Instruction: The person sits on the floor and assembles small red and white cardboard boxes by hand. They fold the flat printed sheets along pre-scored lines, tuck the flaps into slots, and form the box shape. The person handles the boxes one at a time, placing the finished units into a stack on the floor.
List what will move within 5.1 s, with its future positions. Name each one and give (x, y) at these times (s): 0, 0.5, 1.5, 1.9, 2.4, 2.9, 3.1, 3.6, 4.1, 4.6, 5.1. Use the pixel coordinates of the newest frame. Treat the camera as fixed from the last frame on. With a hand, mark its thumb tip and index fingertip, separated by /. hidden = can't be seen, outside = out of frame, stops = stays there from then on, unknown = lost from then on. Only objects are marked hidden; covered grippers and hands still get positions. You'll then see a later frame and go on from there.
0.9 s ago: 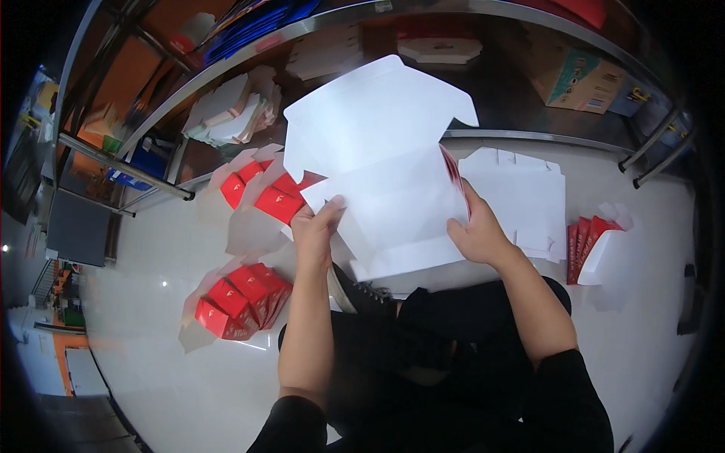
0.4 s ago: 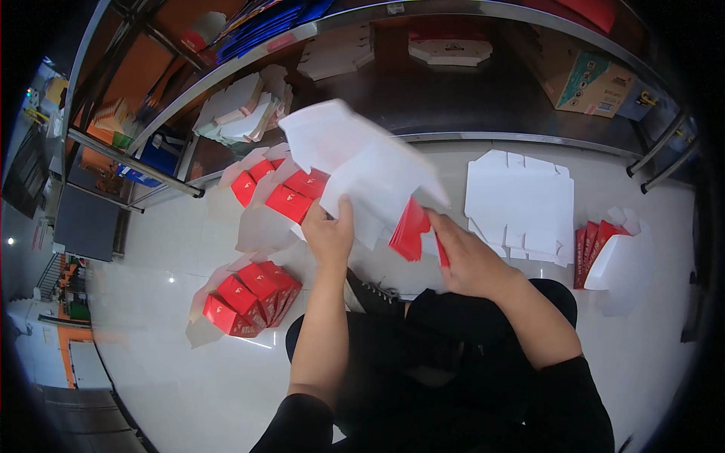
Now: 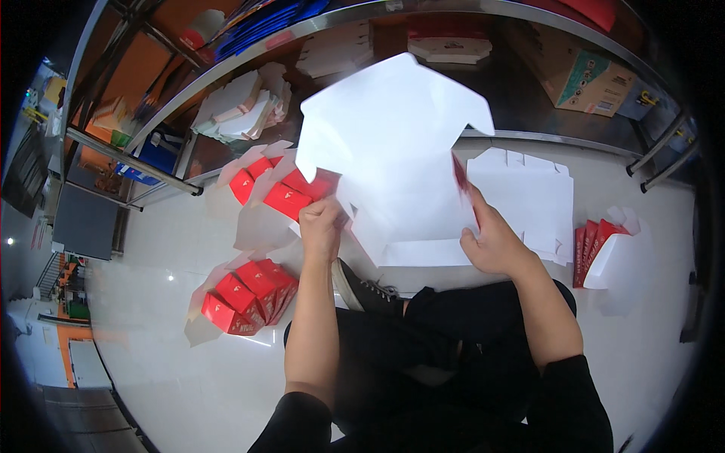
stack of flat red and white box blanks: (397, 170) (399, 190) (461, 160) (458, 158) (439, 165) (383, 173) (377, 172) (371, 177) (381, 174) (414, 195) (434, 258)
left hand: (343, 204)/(347, 194) (357, 199)/(358, 196) (379, 218)/(390, 201) (394, 230)/(394, 212) (385, 242)/(392, 205) (349, 216)/(350, 196) (346, 212)/(352, 197) (331, 212)/(345, 200) (341, 211)/(353, 198) (385, 213)/(387, 198) (397, 200)/(392, 204)
right hand: (473, 233)/(462, 180) (470, 234)/(461, 189) (492, 198)/(488, 176) (497, 194)/(497, 167) (485, 201)/(484, 163) (464, 213)/(471, 189) (461, 206)/(465, 193) (451, 211)/(446, 206) (442, 220)/(444, 210) (471, 200)/(479, 178) (507, 172)/(509, 163)

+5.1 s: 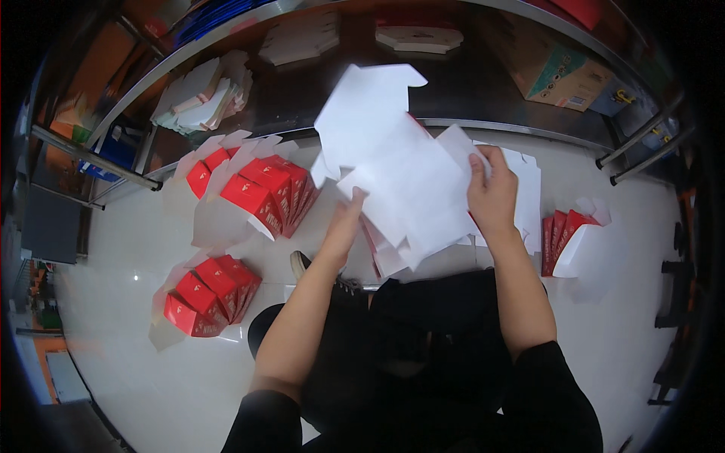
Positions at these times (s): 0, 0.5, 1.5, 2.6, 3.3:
single red and white cardboard box blank: (391, 170) (392, 153) (394, 162) (405, 196) (407, 182)
left hand: (355, 189)/(350, 193) (347, 186)/(345, 175) (386, 215)/(364, 178) (396, 224)/(378, 178) (383, 217)/(363, 184)
right hand: (473, 159)/(475, 151) (460, 164)/(465, 153) (401, 173)/(395, 170) (419, 192)/(416, 188) (411, 196)/(417, 191)

